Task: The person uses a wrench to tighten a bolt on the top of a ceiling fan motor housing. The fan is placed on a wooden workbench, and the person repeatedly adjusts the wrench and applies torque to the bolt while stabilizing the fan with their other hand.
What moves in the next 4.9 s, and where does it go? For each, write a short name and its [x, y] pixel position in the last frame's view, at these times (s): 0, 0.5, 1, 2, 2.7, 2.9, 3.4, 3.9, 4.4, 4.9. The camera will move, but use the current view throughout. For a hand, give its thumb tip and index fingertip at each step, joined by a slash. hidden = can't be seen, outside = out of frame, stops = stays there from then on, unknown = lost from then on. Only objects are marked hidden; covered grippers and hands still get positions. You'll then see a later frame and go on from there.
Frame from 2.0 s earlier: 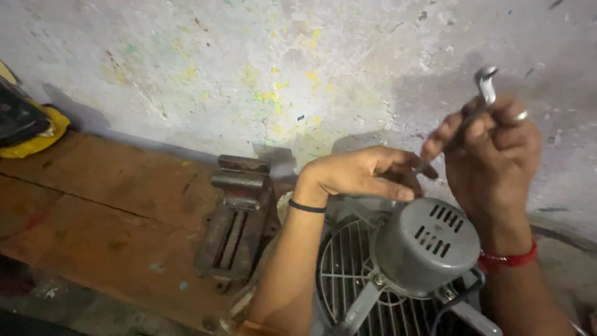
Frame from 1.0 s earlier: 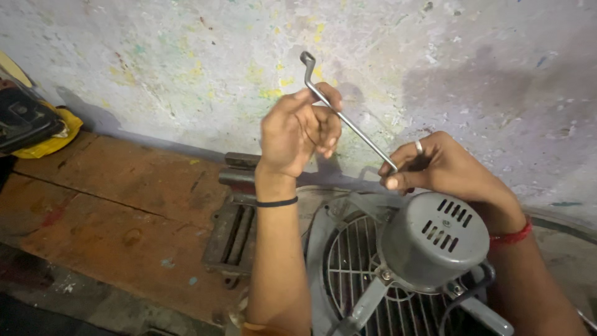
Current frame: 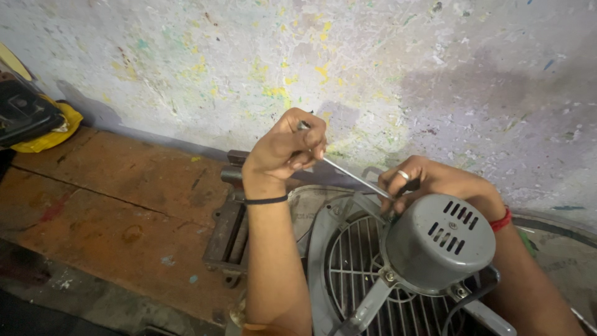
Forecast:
silver offset ring wrench: [347, 174] [345, 182] [335, 188] [342, 179] [343, 179] [341, 177] [342, 179] [342, 177] [342, 173] [352, 173]
left hand: [313, 135]/[314, 153] [290, 151]/[306, 168] [285, 187]/[295, 173] [304, 124]/[312, 134] [323, 120]/[319, 130] [336, 116]/[329, 127] [341, 125]/[332, 126] [325, 102]/[325, 109] [319, 100]/[324, 112] [332, 97]/[328, 103]
right hand: [397, 216]/[393, 212] [399, 218]/[387, 215] [396, 217]/[377, 207] [398, 216]/[391, 212] [395, 216]/[384, 210] [397, 216]/[386, 210] [398, 219]/[390, 214] [399, 221]/[396, 218] [399, 218]/[397, 215] [404, 217]/[388, 212]

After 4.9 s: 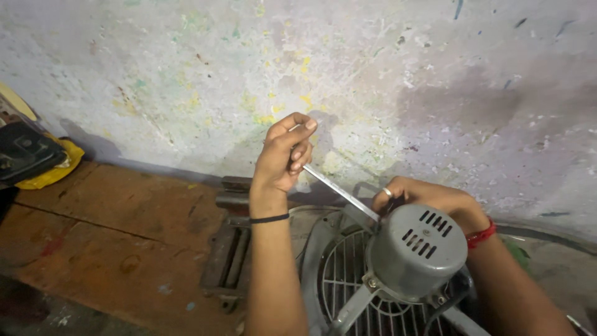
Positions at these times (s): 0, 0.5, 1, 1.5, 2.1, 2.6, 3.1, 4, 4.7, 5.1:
silver offset ring wrench: [336, 189] [337, 191] [335, 186] [335, 188] [330, 200] [324, 209] [325, 208] [326, 214] [326, 211] [326, 207]
left hand: [312, 123]/[310, 128] [295, 126]/[298, 137] [296, 113]/[294, 132] [301, 126]/[309, 132] [291, 159]/[297, 181] [254, 208]/[283, 206] [256, 211]/[281, 188] [268, 228]/[279, 215] [263, 206]/[281, 178] [266, 196]/[280, 132]
right hand: [388, 227]/[374, 224] [386, 226]/[376, 226] [384, 222]/[379, 221] [388, 228]/[381, 222] [388, 228]/[376, 222] [389, 229]/[374, 223] [387, 228]/[373, 225] [388, 230]/[377, 227] [395, 235]/[385, 230] [394, 233]/[389, 230]

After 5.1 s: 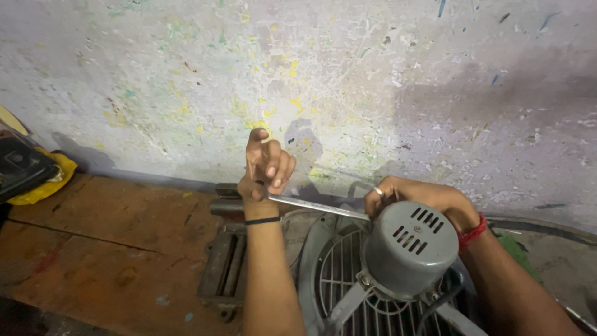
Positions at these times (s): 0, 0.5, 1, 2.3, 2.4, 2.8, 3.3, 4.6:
silver offset ring wrench: [315, 206] [315, 205] [314, 203] [313, 204] [312, 203] [315, 219] [313, 213] [312, 209]
left hand: [255, 197]/[266, 133] [254, 190]/[277, 127] [261, 188]/[284, 130] [245, 184]/[268, 149] [240, 188]/[265, 148] [241, 247]/[282, 204] [243, 221]/[279, 184] [246, 215]/[284, 147]
right hand: [384, 228]/[379, 226] [380, 226]/[377, 224] [386, 224]/[366, 220] [376, 223]/[364, 218] [372, 219]/[362, 215] [375, 222]/[367, 222] [373, 224]/[366, 224] [376, 224]/[362, 220]

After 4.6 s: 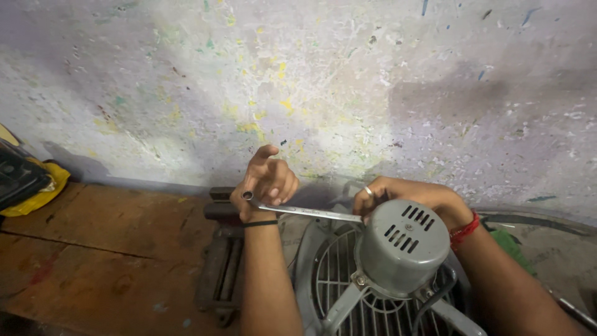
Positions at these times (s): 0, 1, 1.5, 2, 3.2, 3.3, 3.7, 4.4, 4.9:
silver offset ring wrench: [306, 212] [308, 210] [307, 210] [307, 208] [311, 200] [310, 202] [311, 217] [308, 211] [307, 208]
left hand: [240, 220]/[276, 150] [256, 205]/[262, 136] [254, 206]/[259, 134] [258, 203]/[261, 132] [265, 185]/[289, 145] [261, 198]/[290, 155] [251, 238]/[295, 200] [264, 215]/[275, 147] [257, 215]/[271, 127]
right hand: [371, 225]/[357, 221] [375, 228]/[370, 226] [372, 227]/[366, 225] [375, 227]/[372, 225] [369, 218]/[363, 214] [370, 219]/[362, 215] [377, 226]/[363, 221] [373, 225]/[365, 223] [376, 224]/[369, 223]

